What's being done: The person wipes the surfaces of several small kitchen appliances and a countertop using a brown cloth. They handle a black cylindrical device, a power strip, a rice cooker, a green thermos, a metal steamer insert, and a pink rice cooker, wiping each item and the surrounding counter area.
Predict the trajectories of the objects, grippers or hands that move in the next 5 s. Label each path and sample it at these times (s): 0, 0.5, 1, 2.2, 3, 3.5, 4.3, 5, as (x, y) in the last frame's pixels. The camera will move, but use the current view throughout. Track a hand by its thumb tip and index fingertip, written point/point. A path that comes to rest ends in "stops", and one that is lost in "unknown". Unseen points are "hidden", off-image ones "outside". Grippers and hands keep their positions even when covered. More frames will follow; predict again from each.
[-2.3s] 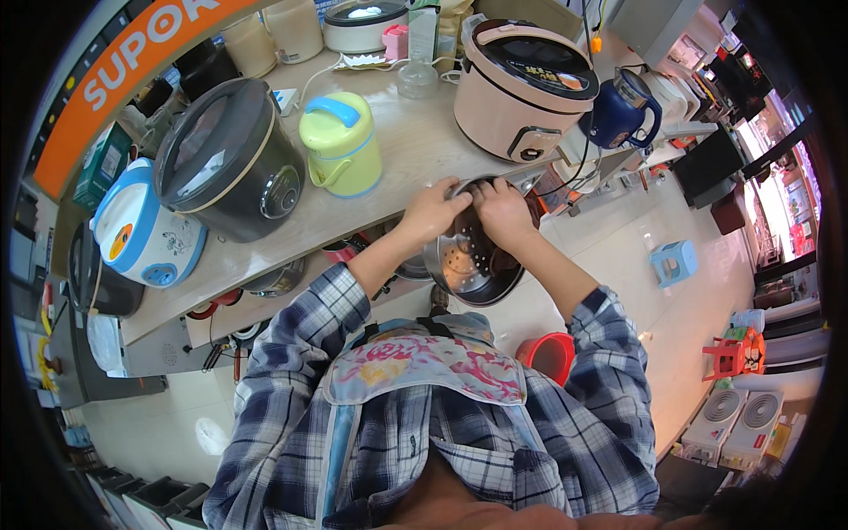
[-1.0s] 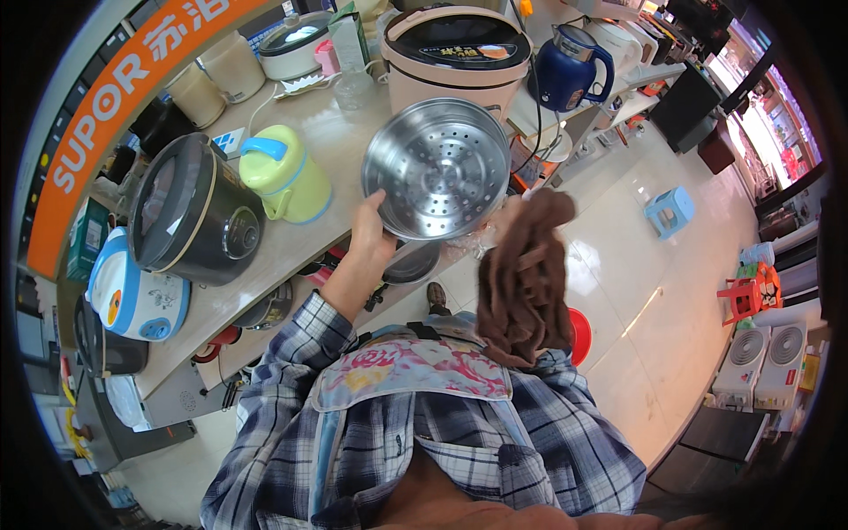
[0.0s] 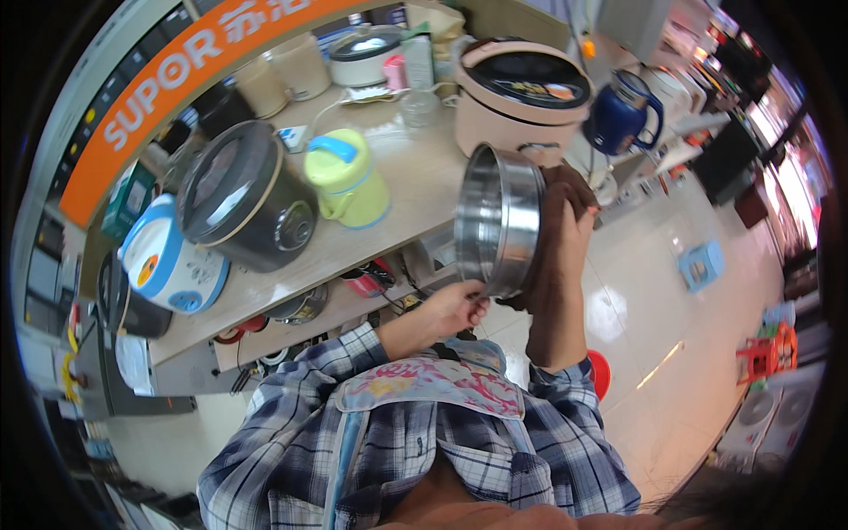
perforated metal steamer insert: (501, 221) (531, 207) (362, 78) (295, 101) (325, 101) stops
brown cloth: (554, 238) (479, 309) (441, 176) (408, 170) (406, 168) stops
white and yellow starburst paper tag: (370, 93) (370, 93) (370, 93) (370, 93) (370, 93) (374, 91) (330, 92) (310, 99)
left hand: (484, 281)/(486, 289) (457, 206)/(464, 201) (291, 93)/(302, 94) (278, 108)/(270, 118) (332, 95)/(320, 97) (362, 90)/(362, 94) (321, 100)/(316, 83) (330, 169)/(282, 145)
right hand: (551, 195)/(543, 177) (497, 261)/(498, 246) (433, 174)/(436, 152) (416, 193)/(405, 167) (414, 195)/(402, 169) stops

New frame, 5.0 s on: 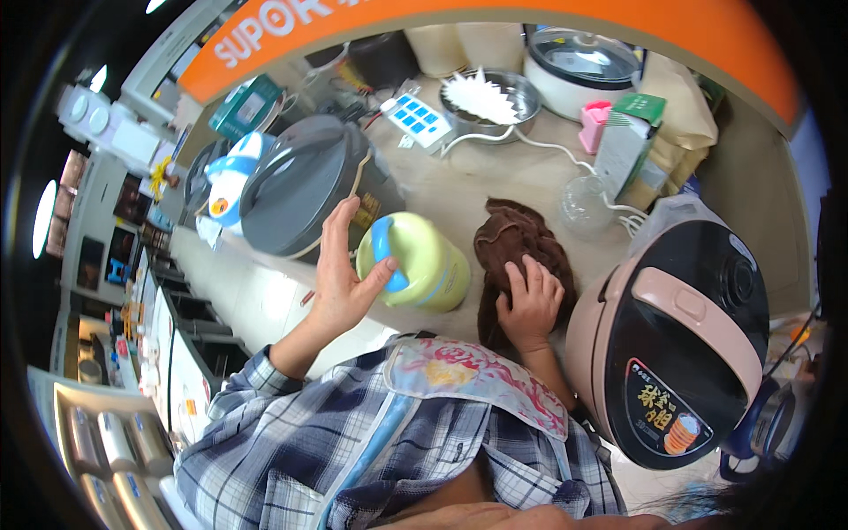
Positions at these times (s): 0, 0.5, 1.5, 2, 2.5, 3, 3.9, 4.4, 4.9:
brown cloth: (519, 261) (521, 266) (508, 278) (515, 275) (508, 290) (454, 285) (482, 299) (479, 296) (519, 306)
green thermos with blue handle: (413, 262) (417, 257) (431, 256) (438, 255) (439, 252) (435, 254) (436, 252) (427, 249) (476, 247)
left hand: (394, 261)/(357, 196) (413, 275)/(377, 219) (427, 269)/(417, 204) (434, 266)/(422, 203) (432, 273)/(421, 206) (429, 278)/(418, 208) (427, 293)/(415, 197) (424, 297)/(411, 198) (449, 301)/(412, 209)
right hand: (506, 294)/(512, 264) (517, 286)/(522, 267) (505, 328)/(505, 321) (538, 308)/(542, 302) (622, 247)/(627, 221) (475, 245)/(481, 231) (496, 276)/(504, 249) (436, 254)/(452, 213) (512, 241)/(508, 233)

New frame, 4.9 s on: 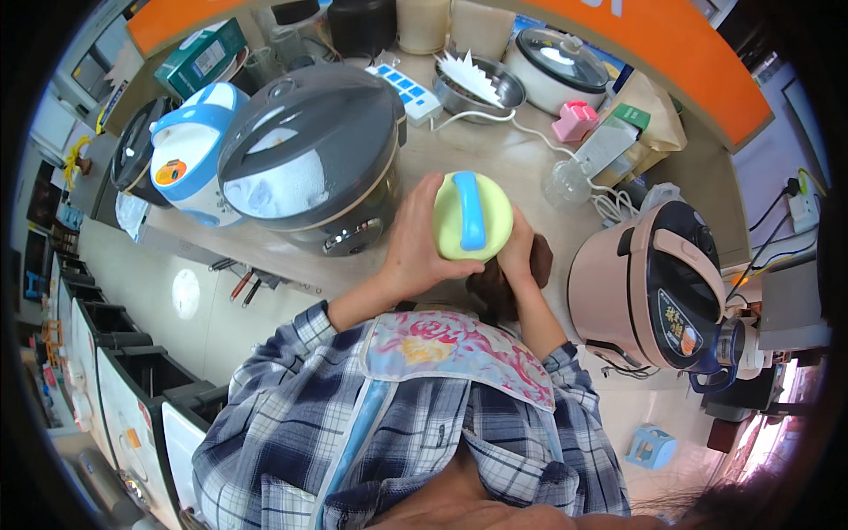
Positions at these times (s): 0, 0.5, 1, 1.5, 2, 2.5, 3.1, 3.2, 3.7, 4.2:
green thermos with blue handle: (472, 219) (470, 223) (537, 178) (505, 77) (486, 63) (502, 64) (496, 68) stops
left hand: (474, 269)/(437, 178) (431, 206)/(472, 186) (450, 127)/(446, 114) (424, 56)/(433, 53) (450, 29)/(429, 30) (481, 29)/(466, 22) (430, 89)/(413, 81) (425, 95)/(411, 90) (410, 111)/(393, 105) (422, 106)/(406, 100)
right hand: (501, 212)/(493, 206) (518, 264)/(531, 244) (514, 267)/(525, 249) (510, 266)/(521, 248) (508, 269)/(521, 249) stops

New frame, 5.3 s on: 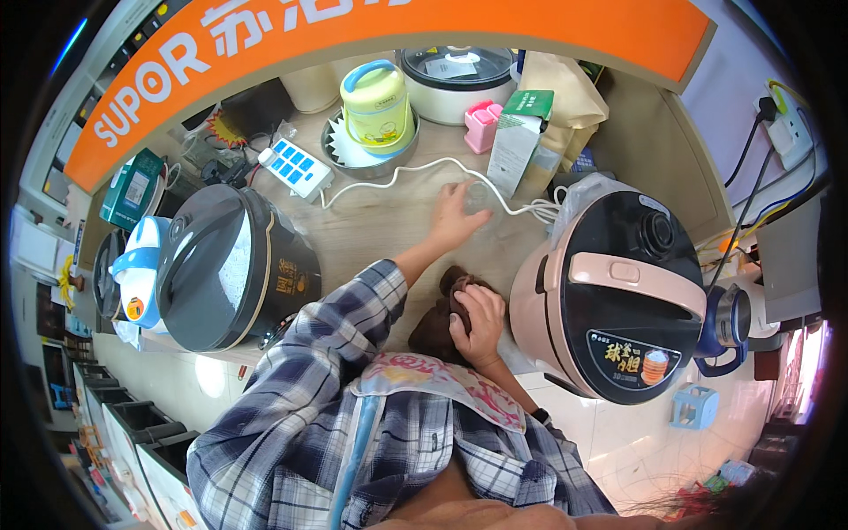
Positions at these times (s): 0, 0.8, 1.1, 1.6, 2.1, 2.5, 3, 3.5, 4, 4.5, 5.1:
brown cloth: (447, 315) (445, 320) (437, 332) (437, 333) (439, 319) (440, 309) (437, 309) (445, 307) (443, 295) (443, 292) (457, 282)
clear glass jar: (473, 205) (387, 239) (381, 279) (464, 284) (384, 276) (398, 270) (397, 263) (395, 250) (394, 236) (402, 249) (409, 231)
left hand: (489, 213)/(470, 181) (353, 214)/(394, 202) (362, 225)/(407, 211) (467, 293)/(472, 252) (414, 270)/(406, 244) (411, 277)/(396, 250) (405, 277)/(383, 241) (378, 264)/(373, 247) (386, 250)/(376, 218) (390, 251)/(374, 218) (405, 214)/(388, 194)
right hand: (453, 316)/(460, 294) (472, 287)/(471, 279) (368, 285)/(368, 254) (477, 219)/(462, 214) (377, 287)/(373, 255) (406, 245)/(395, 231) (417, 246)/(412, 233) (358, 271)/(358, 260) (380, 268)/(390, 231) (395, 303)/(405, 265) (434, 252)/(457, 228)

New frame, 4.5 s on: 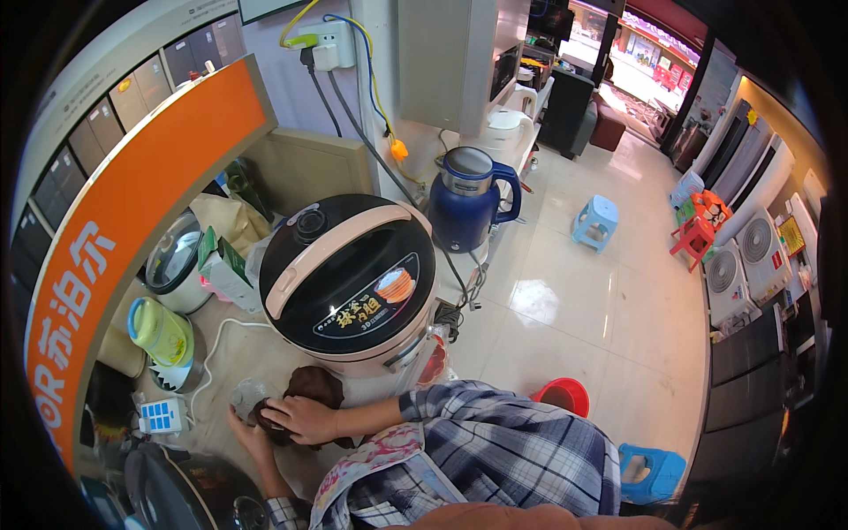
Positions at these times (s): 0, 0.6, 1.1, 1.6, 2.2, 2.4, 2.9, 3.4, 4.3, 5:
brown cloth: (303, 400) (295, 386) (304, 393) (317, 391) (348, 401) (346, 400) (342, 403) (338, 403) (334, 401) (340, 403)
clear glass jar: (253, 403) (237, 395) (227, 405) (231, 430) (237, 421) (206, 415) (160, 386) (181, 333) (200, 305) (184, 341)
left hand: (258, 412)/(229, 403) (238, 381)/(221, 380) (264, 390)/(235, 376) (284, 406)/(244, 395) (253, 395)/(239, 389) (199, 410)/(208, 383) (147, 406)/(150, 377) (175, 323)/(170, 323) (221, 299)/(196, 296) (268, 334)/(253, 326)
right hand: (291, 438)/(261, 409) (263, 384)/(258, 357) (254, 379)/(244, 369) (261, 387)/(256, 379) (309, 418)/(297, 406) (309, 419)/(297, 407) (307, 425)/(293, 412) (306, 425)/(293, 412) (307, 426)/(294, 411) (310, 418)/(296, 404)

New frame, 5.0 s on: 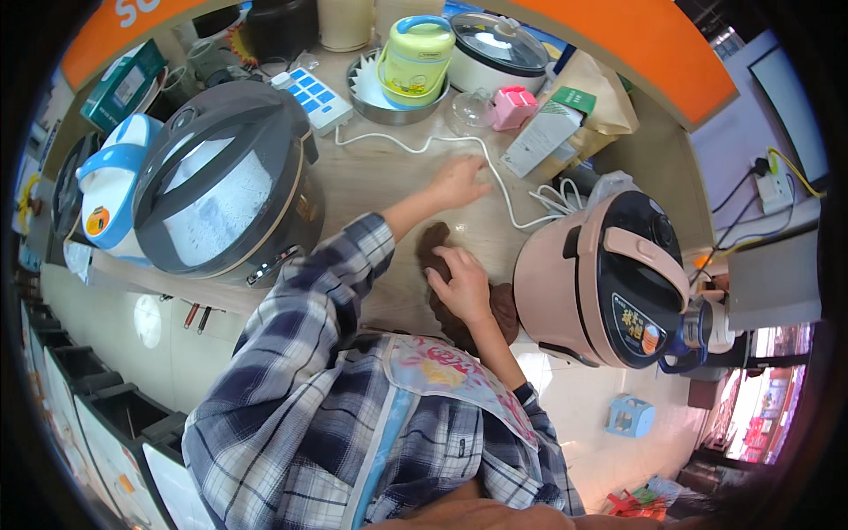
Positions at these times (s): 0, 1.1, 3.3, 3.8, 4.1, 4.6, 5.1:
brown cloth: (466, 298) (517, 375) (564, 299) (553, 292) (607, 239) (536, 201) (564, 209)
pink rice cooker with black lid: (604, 281) (604, 281) (463, 230) (437, 220) (490, 249) (470, 234) (464, 233)
left hand: (489, 186)/(484, 164) (466, 229)/(473, 223) (326, 276)/(325, 229) (315, 231)/(311, 188) (362, 321)/(325, 275) (499, 336)/(526, 269) (492, 330)/(523, 263)
right hand: (430, 272)/(437, 251) (533, 382)/(542, 373) (584, 276)/(577, 250) (565, 289)/(557, 254) (597, 284)/(609, 232) (552, 261)/(539, 224) (565, 252)/(580, 223)

